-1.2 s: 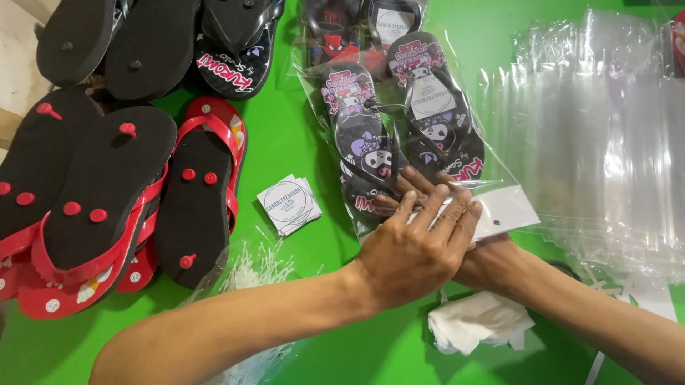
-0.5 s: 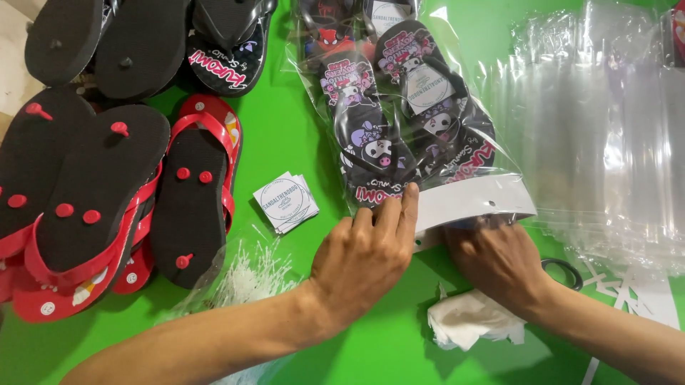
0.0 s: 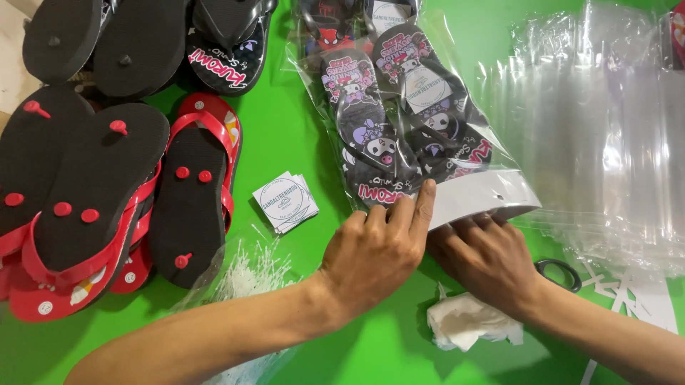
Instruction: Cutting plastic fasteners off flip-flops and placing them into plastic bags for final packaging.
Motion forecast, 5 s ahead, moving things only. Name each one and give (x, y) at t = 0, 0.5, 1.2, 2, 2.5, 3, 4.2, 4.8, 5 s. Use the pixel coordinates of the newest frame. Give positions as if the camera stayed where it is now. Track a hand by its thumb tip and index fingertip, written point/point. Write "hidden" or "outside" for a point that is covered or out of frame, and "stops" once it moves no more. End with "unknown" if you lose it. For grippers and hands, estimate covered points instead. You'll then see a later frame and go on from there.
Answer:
black Kuromi flip-flops in clear plastic bag: (409, 130) (410, 129) (409, 129) (407, 128) (515, 130) outside (499, 50) (495, 23) (511, 14)
left hand: (404, 217)/(429, 179) (413, 226)/(439, 190) (393, 255)/(397, 236) (417, 275)/(404, 249) (574, 99)/outside outside outside outside outside
right hand: (433, 239)/(447, 242) (451, 229)/(462, 255) (444, 256)/(434, 227) (501, 189)/(506, 111) (650, 40)/(626, 7) outside outside outside outside

